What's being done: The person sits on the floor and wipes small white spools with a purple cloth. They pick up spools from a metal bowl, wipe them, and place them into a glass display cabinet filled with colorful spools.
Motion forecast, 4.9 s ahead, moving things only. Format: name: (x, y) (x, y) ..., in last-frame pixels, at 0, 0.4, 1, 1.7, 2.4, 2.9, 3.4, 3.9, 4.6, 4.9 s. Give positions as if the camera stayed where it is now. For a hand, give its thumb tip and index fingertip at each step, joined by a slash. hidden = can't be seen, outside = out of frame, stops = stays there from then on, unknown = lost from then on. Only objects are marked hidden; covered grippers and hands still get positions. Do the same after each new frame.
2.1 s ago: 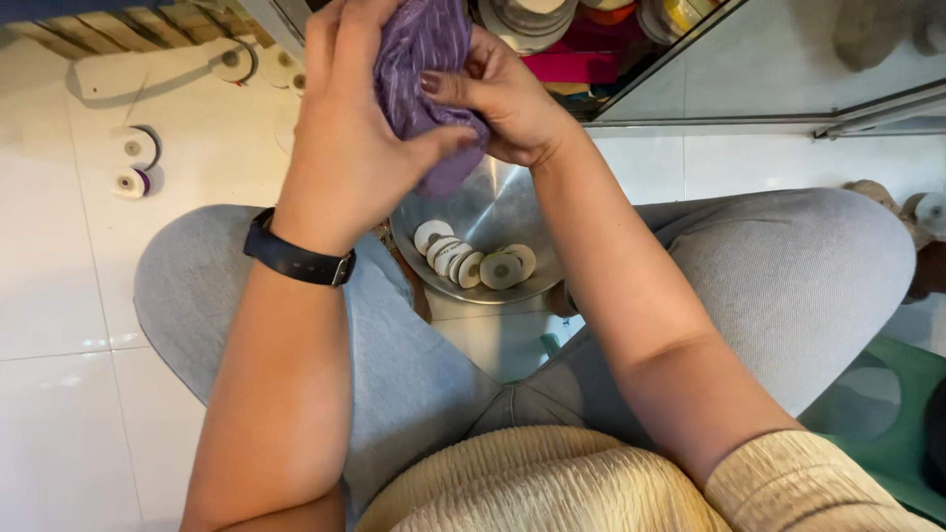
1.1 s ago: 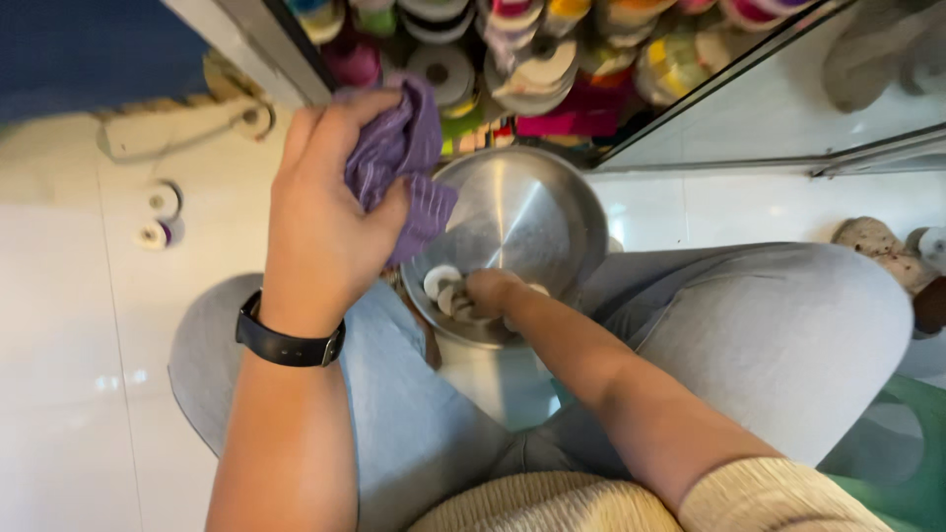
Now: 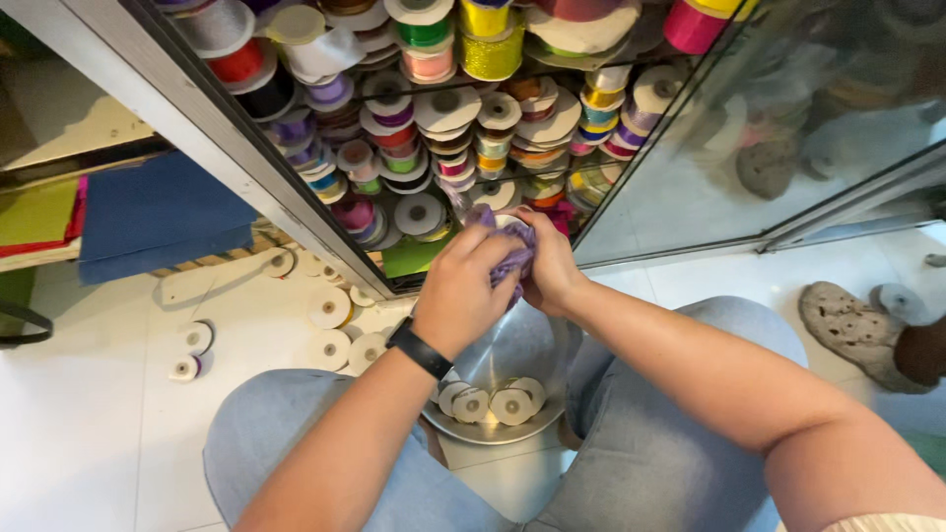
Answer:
purple striped cloth: (510, 251) (483, 249) (431, 274) (456, 259) (469, 255) (441, 342) (368, 362) (370, 337) (466, 290) (470, 269)
small white spool: (510, 226) (505, 281) (481, 221) (499, 239) (492, 278) (489, 249) (408, 214) stops
white spool with pink ribbon: hidden hidden (530, 240) (520, 261) (509, 289) (509, 261) (473, 252) (432, 242) (488, 250) (480, 242)
left hand: (521, 278)/(527, 258) (497, 265)/(494, 243) (451, 233)/(436, 217) (469, 242)/(463, 224) (479, 262)/(480, 240) (456, 328)/(456, 318) (390, 325)/(389, 316) (396, 304)/(393, 292) (497, 294)/(492, 270) (491, 285)/(489, 258)
right hand: (522, 216)/(499, 220) (501, 244)/(487, 251) (519, 224)/(505, 209) (518, 204)/(469, 198) (491, 246)/(462, 259) (489, 235)/(490, 241) (385, 257)/(415, 224) (400, 264)/(413, 252) (493, 227)/(461, 214) (474, 225)/(440, 221)

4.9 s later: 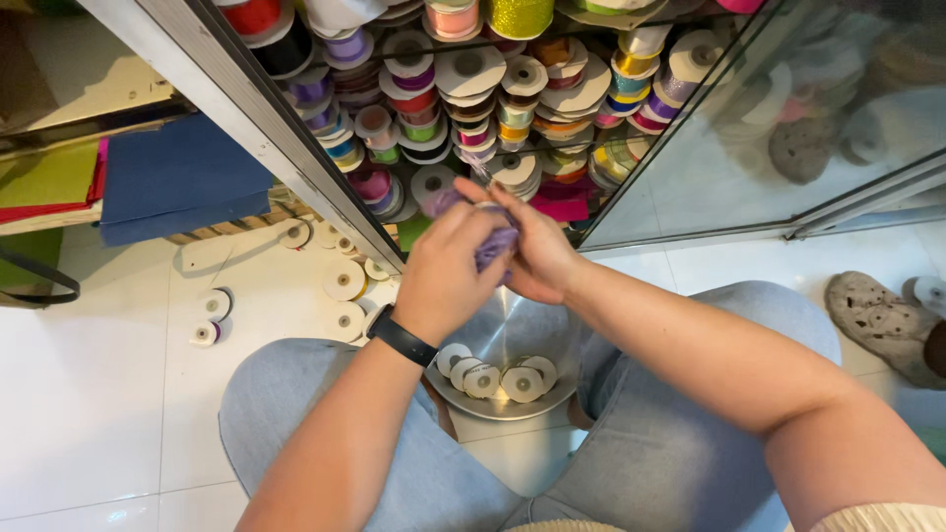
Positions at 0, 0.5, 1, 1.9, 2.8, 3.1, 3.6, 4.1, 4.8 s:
purple striped cloth: (488, 242) (470, 272) (493, 271) (429, 311) (402, 307) (404, 277) (401, 275) (414, 337) (445, 294)
white spool with pink ribbon: (500, 216) (497, 218) (522, 220) (508, 235) hidden hidden hidden hidden hidden
white spool with lime ribbon: hidden hidden hidden hidden hidden hidden hidden (496, 278) (483, 223)
left hand: (509, 260)/(508, 232) (477, 225)/(475, 210) (515, 270)/(514, 244) (443, 294)/(451, 279) (418, 284)/(420, 268) (414, 250)/(410, 240) (406, 263)/(411, 252) (464, 324)/(451, 273) (489, 253)/(486, 228)
right hand: (494, 197)/(459, 193) (496, 205)/(485, 184) (529, 186)/(465, 193) (514, 222)/(504, 232) (471, 267)/(476, 264) (501, 405)/(495, 377) (498, 384)/(493, 381) (518, 295)/(528, 286) (523, 243)/(535, 226)

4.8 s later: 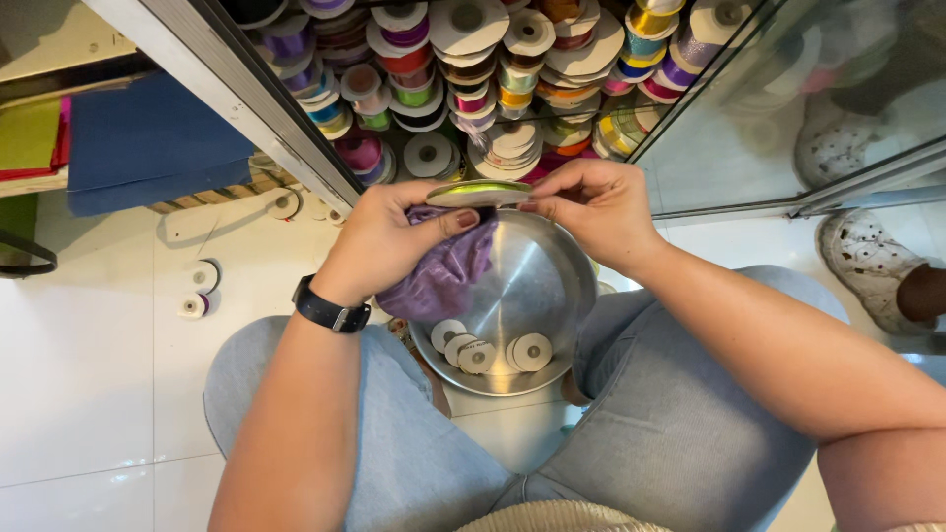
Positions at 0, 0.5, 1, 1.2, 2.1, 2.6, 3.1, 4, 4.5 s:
purple striped cloth: (440, 269) (456, 271) (463, 315) (476, 297) (448, 268) (451, 266) (454, 270) (512, 221) (487, 216)
white spool with lime ribbon: (480, 192) (475, 170) (512, 162) (526, 151) (511, 178) (510, 172) (511, 173) (510, 195) (510, 206)
left hand: (486, 225)/(483, 198) (482, 203)/(485, 204) (539, 267)/(514, 224) (525, 235)/(523, 238) (460, 212)/(471, 210) (476, 218)/(475, 199) (474, 210)/(482, 202) (515, 223)/(522, 198) (478, 205)/(480, 182)
right hand: (524, 214)/(536, 196) (531, 208)/(540, 174) (549, 175)/(550, 152) (558, 165)/(560, 134) (545, 176)/(540, 140) (541, 184)/(540, 137) (543, 185)/(540, 139) (504, 237)/(494, 195) (502, 242)/(498, 183)

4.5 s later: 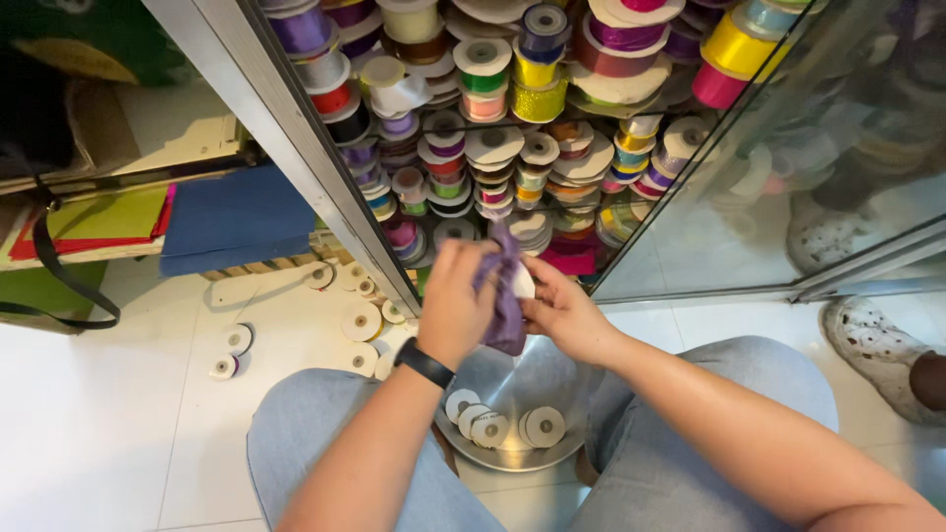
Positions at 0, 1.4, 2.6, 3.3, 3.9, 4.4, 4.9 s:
purple striped cloth: (503, 288) (529, 304) (499, 365) (483, 403) (478, 371) (493, 303) (511, 283)
white spool with lime ribbon: (522, 281) (552, 315) (535, 264) (526, 237) (526, 232) stops
left hand: (495, 279)/(497, 260) (528, 318)/(539, 296) (503, 347)/(519, 341) (497, 372)/(509, 370) (498, 345)/(527, 323) (496, 297)/(514, 259) (514, 290)/(491, 263)
right hand: (515, 312)/(512, 262) (545, 263)/(500, 266) (543, 260)/(540, 265) (534, 229)/(550, 226) (534, 233)/(545, 235) (515, 262)/(485, 285) (531, 281)/(528, 247)

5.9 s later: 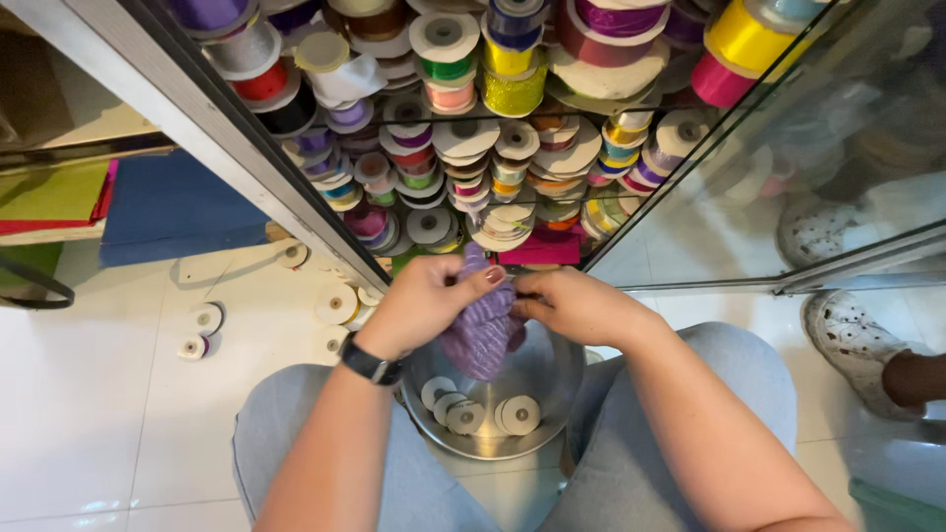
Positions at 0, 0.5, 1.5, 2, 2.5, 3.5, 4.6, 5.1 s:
purple striped cloth: (482, 318) (499, 273) (455, 290) (435, 299) (448, 280) (489, 293) (480, 310) (455, 274)
small white spool: hidden hidden hidden hidden (484, 227) (512, 254) (507, 259) (495, 284)
white spool with printed text: hidden hidden hidden hidden (512, 295) (532, 305) (526, 286) (522, 302)
left hand: (498, 282)/(479, 307) (507, 317)/(485, 260) (447, 314)/(440, 260) (445, 302)/(422, 272) (437, 267)/(407, 221) (497, 273)/(475, 244) (519, 295)/(484, 242) (482, 269)/(462, 242)
right hand: (515, 316)/(511, 312) (536, 255)/(533, 245) (470, 423)/(453, 402) (409, 327)/(417, 318) (518, 265)/(488, 252) (529, 238)/(483, 260) (520, 269)/(507, 246) (533, 246)/(487, 257)

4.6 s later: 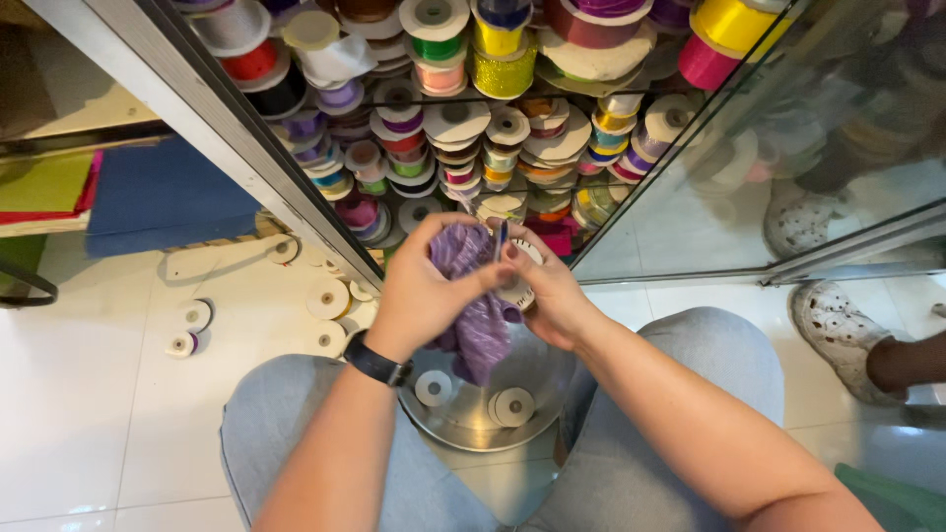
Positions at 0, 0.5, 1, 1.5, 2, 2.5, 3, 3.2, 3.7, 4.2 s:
purple striped cloth: (473, 296) (448, 260) (499, 291) (470, 330) (452, 323) (445, 287) (429, 319) (446, 326) (463, 314) (460, 330)
small white spool: (501, 241) (488, 265) (506, 247) (517, 249) (467, 244) (427, 217) stops
white spool with printed text: (519, 275) (515, 288) (528, 279) (529, 278) (532, 270) (544, 260) (523, 272) (513, 270) (525, 297) (540, 305)
left hand: (512, 280)/(477, 227) (475, 255)/(455, 228) (516, 322)/(524, 285) (486, 326)/(484, 298) (449, 254)/(444, 260) (421, 228)/(416, 243) (455, 282)/(443, 242) (476, 313)/(483, 234) (478, 299)/(514, 268) (487, 307)/(496, 298)
right hand: (513, 257)/(500, 235) (526, 232)/(480, 244) (531, 232)/(493, 240) (541, 227)/(502, 228) (536, 232)/(523, 241) (564, 232)/(526, 221) (526, 271)/(517, 204) (510, 323)/(512, 206) (533, 355)/(507, 217) (568, 370)/(512, 221)

